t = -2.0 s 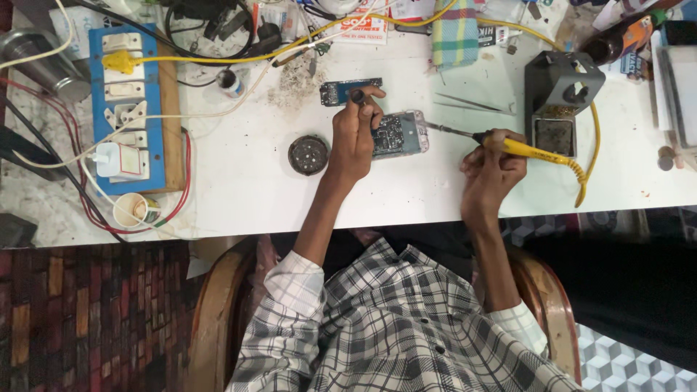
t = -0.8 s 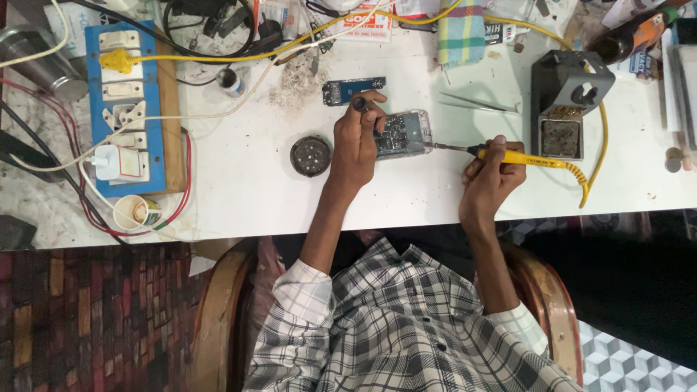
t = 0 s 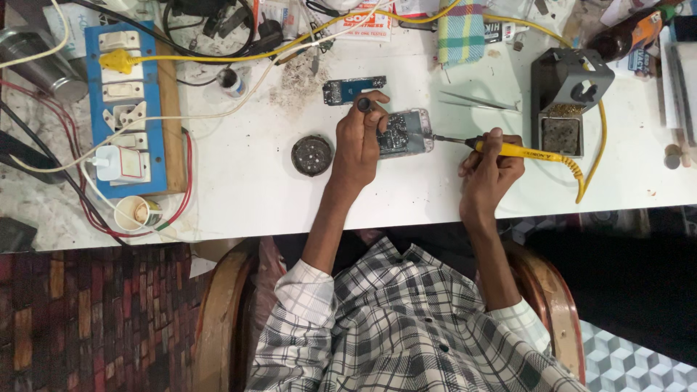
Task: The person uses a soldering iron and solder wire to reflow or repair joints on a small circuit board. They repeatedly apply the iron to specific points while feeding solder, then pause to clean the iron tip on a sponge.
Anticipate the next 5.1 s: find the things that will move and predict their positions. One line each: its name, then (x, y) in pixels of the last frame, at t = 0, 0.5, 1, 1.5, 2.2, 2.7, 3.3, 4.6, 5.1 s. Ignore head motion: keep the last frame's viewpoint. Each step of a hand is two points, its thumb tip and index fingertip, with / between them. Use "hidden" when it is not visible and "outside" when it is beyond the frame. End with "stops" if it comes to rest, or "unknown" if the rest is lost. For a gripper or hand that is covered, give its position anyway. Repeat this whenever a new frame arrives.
yellow soldering iron: (506, 149) (507, 148) (506, 148) (505, 149) (506, 147) (503, 147) (520, 157) (517, 155) (514, 152)
right hand: (499, 131)/(484, 147) (499, 130)/(486, 145) (498, 130)/(483, 144) (497, 131)/(486, 147) (499, 129)/(485, 144) (496, 130)/(482, 143) (518, 138)/(500, 154) (511, 137)/(496, 151) (506, 135)/(489, 149)

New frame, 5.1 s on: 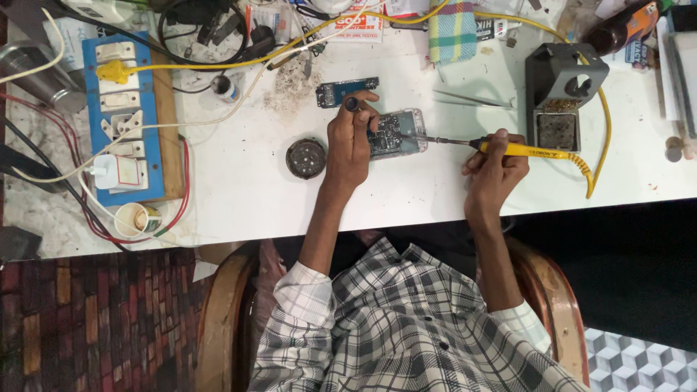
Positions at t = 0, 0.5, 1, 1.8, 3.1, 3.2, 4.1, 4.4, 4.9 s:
yellow soldering iron: (512, 149) (514, 150) (515, 147) (509, 149) (533, 141) (528, 146) (518, 156) (513, 172) (512, 176)
opened phone with circuit board: (390, 134) (390, 134) (390, 134) (390, 134) (382, 129) (380, 130) (371, 129) stops
round dark solder spool: (305, 158) (305, 158) (305, 158) (305, 158) (305, 158) (305, 158) (312, 152) (382, 139) (402, 150)
small dark screwdriver: (352, 105) (353, 105) (358, 107) (351, 116) (336, 115) (322, 121) hidden hidden hidden
left hand: (363, 104)/(377, 100) (364, 103)/(378, 99) (368, 104)/(381, 99) (362, 112)/(374, 107) (349, 111)/(359, 102) (337, 121)/(351, 111) (339, 161)/(298, 134) (393, 161)/(373, 118) (408, 169)/(392, 127)
right hand: (503, 132)/(486, 147) (508, 132)/(492, 145) (508, 130)/(489, 144) (500, 136)/(489, 138) (527, 124)/(516, 130) (521, 127)/(513, 137) (527, 141)/(503, 149) (522, 155)/(500, 161) (512, 162)/(499, 164)

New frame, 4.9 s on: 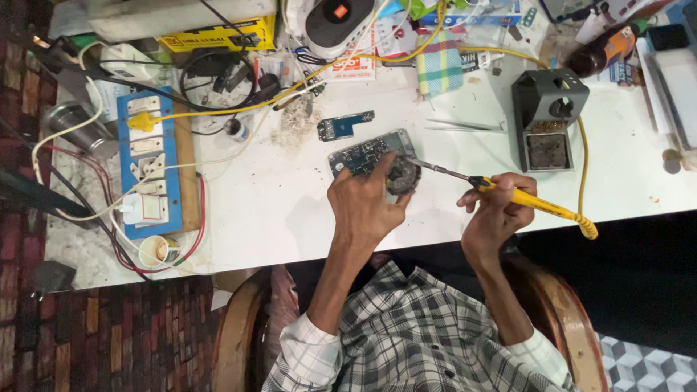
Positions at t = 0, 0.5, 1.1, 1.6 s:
right hand: (510, 181)/(499, 183) (492, 181)/(482, 193) (503, 176)/(479, 186) (509, 180)/(493, 184)

